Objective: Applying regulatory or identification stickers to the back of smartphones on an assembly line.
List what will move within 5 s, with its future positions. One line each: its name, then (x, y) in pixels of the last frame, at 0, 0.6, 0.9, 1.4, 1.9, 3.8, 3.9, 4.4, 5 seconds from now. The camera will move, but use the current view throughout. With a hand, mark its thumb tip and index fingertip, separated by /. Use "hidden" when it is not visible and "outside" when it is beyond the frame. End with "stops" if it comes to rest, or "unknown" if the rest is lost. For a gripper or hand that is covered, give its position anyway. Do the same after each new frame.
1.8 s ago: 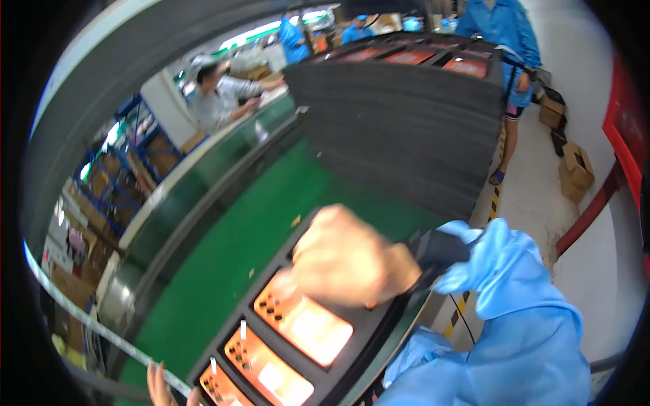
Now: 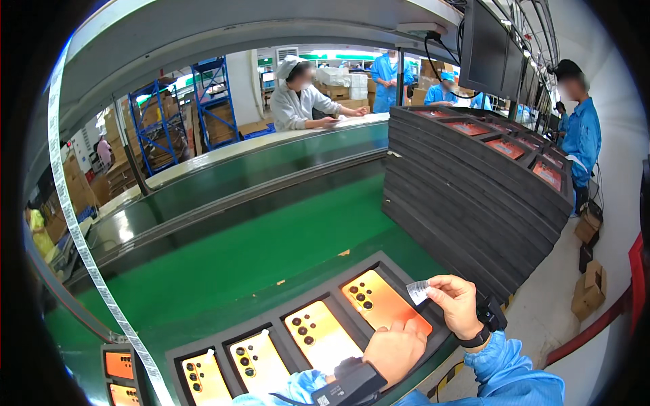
small printed sticker: (417, 292) (417, 299) (428, 297) (412, 312) (397, 315) stops
clear protective film: (384, 302) (384, 302) (384, 302) (369, 288) (348, 264) stops
left hand: (408, 351)/(408, 341) (409, 349)/(406, 345) (405, 345)/(399, 341) (352, 278)/(349, 276) (324, 258)/(321, 266) (324, 260)/(321, 267) (324, 260)/(321, 267) (325, 261)/(321, 268) (328, 259)/(327, 265)
right hand: (429, 292)/(427, 280) (426, 292)/(428, 287) (429, 288)/(430, 285) (414, 305)/(410, 301) (386, 315)/(388, 312) (384, 322)/(384, 315) (384, 322)/(384, 314) (384, 323)/(386, 314) (376, 324)/(379, 294)

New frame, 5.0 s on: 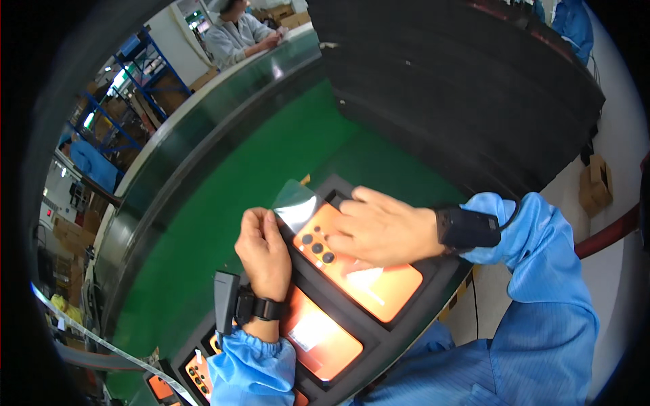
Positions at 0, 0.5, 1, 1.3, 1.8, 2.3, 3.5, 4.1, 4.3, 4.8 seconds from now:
clear protective film: (295, 206) (296, 214) hidden hidden hidden hidden (348, 275) stops
left hand: (268, 212)/(271, 219) (269, 222)/(271, 226) (309, 188)/(310, 190) (289, 191)/(288, 192) (299, 179)/(297, 182) (302, 187)/(298, 189) (236, 402)/(234, 390) (256, 326)/(257, 308) (269, 324)/(270, 305) (284, 329)/(282, 307)
right hand: (350, 277)/(342, 240) (347, 275)/(349, 250) (379, 255)/(361, 229) (366, 252)/(358, 251) (380, 251)/(351, 257) (418, 239)/(397, 250) (393, 236)/(380, 197) (372, 234)/(353, 201) (368, 240)/(340, 201) (359, 237)/(335, 196)

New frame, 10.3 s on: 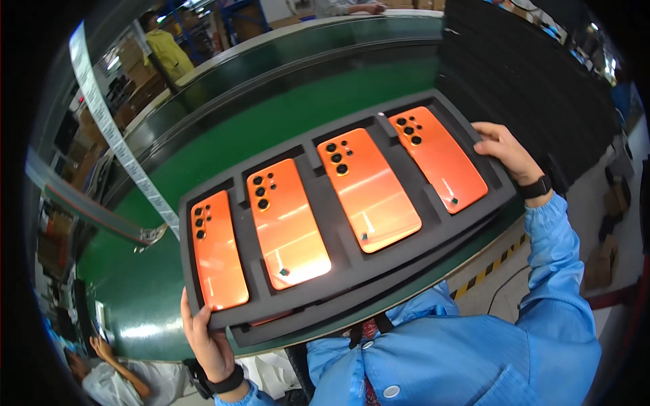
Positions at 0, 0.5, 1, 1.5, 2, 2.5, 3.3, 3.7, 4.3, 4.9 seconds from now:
black foam tray of four orange phones: (330, 208) (345, 206) (351, 211) (355, 210) (359, 215) (361, 206) (355, 213) stops
long white strip of stickers: (117, 142) (117, 142) (117, 142) (117, 142) (117, 142) (117, 142) (141, 148) (96, 150) (58, 99) (58, 112)
clear protective film: (218, 250) (233, 258) (238, 262) (243, 260) (248, 265) (251, 261) (236, 255) stops
left hand: (206, 308)/(193, 282) (223, 324)/(207, 297) (233, 324)/(239, 319) (235, 324)/(247, 314) (245, 328)/(244, 317) (228, 329)/(221, 296) (183, 224)/(192, 226) (151, 265)/(171, 269) (147, 299)/(155, 297) (144, 304)/(154, 288)
right hand: (477, 147)/(462, 134) (486, 151)/(468, 138) (512, 170)/(485, 141) (508, 179)/(492, 153) (509, 186)/(496, 157) (512, 178)/(498, 151) (206, 198)/(193, 185) (182, 281)/(171, 265) (175, 306)/(170, 300) (173, 311)/(160, 323)

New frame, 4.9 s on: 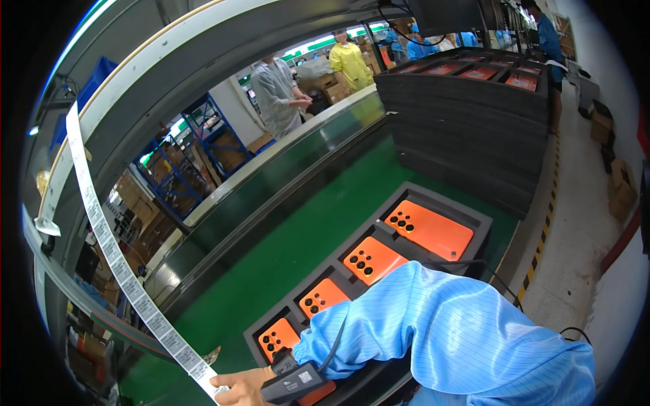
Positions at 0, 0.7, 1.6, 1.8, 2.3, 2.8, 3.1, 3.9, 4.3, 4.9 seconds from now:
long white strip of stickers: (120, 269) (206, 328) stops
small printed sticker: hidden (261, 355) (290, 344) (291, 340) (290, 339) (282, 326) (294, 307) (290, 314) (290, 315) (297, 316)
clear protective film: (293, 359) (293, 359) (293, 359) (293, 359) (293, 359) (293, 359) (293, 359) (293, 359) (293, 362) (287, 338)
left hand: outside/(228, 397) outside/(248, 389) (300, 404)/(299, 395) (301, 405)/(300, 394) outside outside/(300, 402) (302, 385)/(300, 378) (303, 404)/(307, 391) (296, 389)/(297, 380) (259, 327)/(260, 326)
right hand: outside (277, 351)/(255, 340) (292, 335)/(293, 332) (294, 331)/(296, 328) (291, 331)/(295, 329) (287, 316)/(289, 317) (298, 298)/(298, 300) (293, 305)/(295, 307) stops

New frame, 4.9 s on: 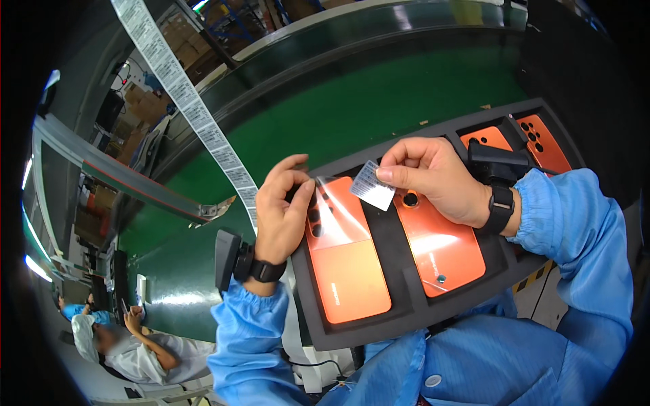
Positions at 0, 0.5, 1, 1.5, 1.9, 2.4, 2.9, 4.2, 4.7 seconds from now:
small printed sticker: (373, 186) (345, 273) stops
clear protective film: (336, 211) (321, 171) (322, 169) (321, 170) (321, 169) (321, 169) (321, 169) (320, 166) (320, 215)
left hand: (304, 184)/(305, 183) (290, 166)/(290, 166) (288, 165)/(289, 169) (288, 166)/(290, 170) (288, 166)/(290, 170) (288, 167)/(290, 171) (288, 166)/(289, 172) (289, 168)/(291, 170) (277, 209)/(282, 204)
right hand: (381, 173)/(378, 175) (353, 255)/(359, 247) (343, 257)/(350, 248) (341, 258)/(351, 251) (340, 257)/(350, 250) (340, 258)/(349, 250) (339, 258)/(349, 251) (338, 269)/(342, 232) (322, 190)/(309, 145)

